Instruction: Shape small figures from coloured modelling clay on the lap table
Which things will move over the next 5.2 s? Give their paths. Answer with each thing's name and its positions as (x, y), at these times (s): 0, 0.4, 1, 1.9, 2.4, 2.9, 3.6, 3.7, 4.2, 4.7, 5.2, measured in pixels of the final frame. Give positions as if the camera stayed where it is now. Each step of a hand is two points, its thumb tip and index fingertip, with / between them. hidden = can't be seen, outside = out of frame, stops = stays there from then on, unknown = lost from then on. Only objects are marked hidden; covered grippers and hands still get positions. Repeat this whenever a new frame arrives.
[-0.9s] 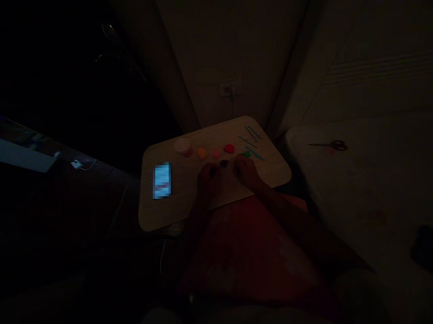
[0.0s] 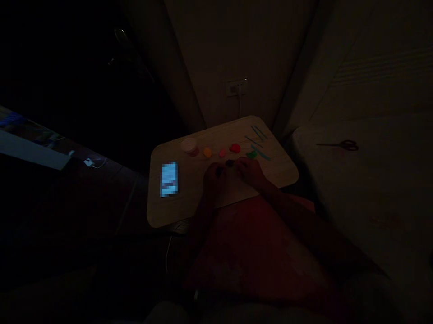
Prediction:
right hand: (233, 162)/(238, 171) (234, 162)/(236, 171) (236, 164)/(234, 160) (232, 163)/(234, 169) (237, 157)/(238, 171) (239, 157)/(243, 164) (236, 159)/(234, 165) (234, 160)/(236, 166) (238, 157)/(244, 170) (234, 164)/(233, 165) (232, 166)/(232, 166)

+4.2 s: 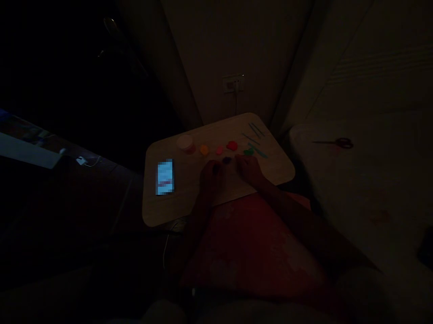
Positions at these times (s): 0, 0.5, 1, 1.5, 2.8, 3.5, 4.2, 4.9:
right hand: (235, 154)/(241, 168) (231, 162)/(229, 163) (229, 164)/(229, 164) (230, 159)/(236, 169) (227, 164)/(228, 165) (229, 164)/(227, 161) (232, 158)/(232, 167) (232, 161)/(227, 161)

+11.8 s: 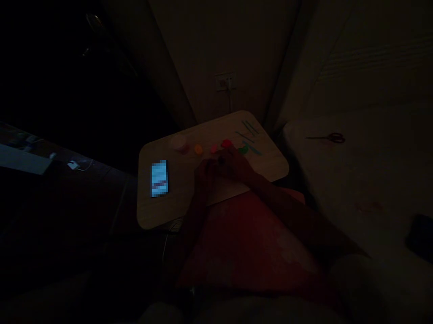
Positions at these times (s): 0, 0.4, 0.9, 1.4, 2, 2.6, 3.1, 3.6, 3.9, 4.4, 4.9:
left hand: (215, 163)/(216, 162) (216, 162)/(216, 173) (217, 161)/(216, 171) (211, 165)/(215, 163) (222, 169)/(217, 168) (223, 168)/(222, 168) (227, 166)/(226, 165) (227, 165)/(227, 165) (228, 166)/(227, 166) (225, 169)/(227, 168) (224, 166)/(226, 165)
right hand: (217, 169)/(214, 154) (217, 172)/(217, 166) (218, 167)/(218, 168) (230, 154)/(225, 158) (219, 167)/(219, 166) (221, 166)/(221, 168) (226, 163)/(227, 166) (227, 163)/(228, 166) (226, 163)/(228, 167) (224, 166)/(227, 170) (228, 160)/(225, 163)

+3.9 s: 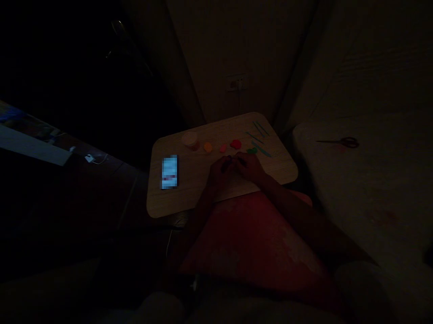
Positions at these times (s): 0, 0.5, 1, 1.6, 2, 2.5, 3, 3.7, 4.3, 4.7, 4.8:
left hand: (234, 164)/(233, 164) (231, 168)/(233, 167) (230, 164)/(233, 163) (230, 164)/(231, 168) (231, 168)/(229, 169) (228, 165)/(229, 166) (226, 163)/(227, 166) (225, 165)/(228, 162) (225, 163)/(224, 166) stops

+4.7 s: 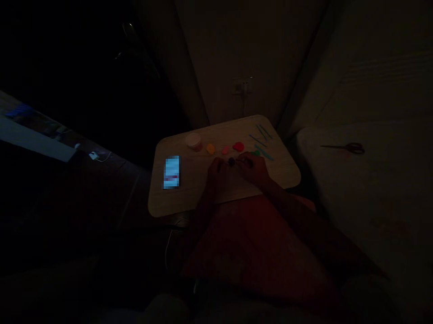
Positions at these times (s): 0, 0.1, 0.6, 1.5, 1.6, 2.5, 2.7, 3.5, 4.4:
left hand: (224, 163)/(224, 166) (226, 165)/(226, 166) (232, 167)/(233, 169) (235, 168)/(235, 169) (232, 168)/(232, 169) (235, 168)/(233, 168) (235, 167)/(233, 168) (236, 169)/(233, 170) (235, 168)/(232, 172)
right hand: (237, 162)/(237, 162) (236, 164)/(236, 163) (238, 166)/(237, 164) (238, 164)/(237, 165) (237, 166)/(235, 163) (273, 148)/(277, 145) (282, 152)/(283, 158) (291, 156)/(291, 161) (233, 176)/(231, 169)

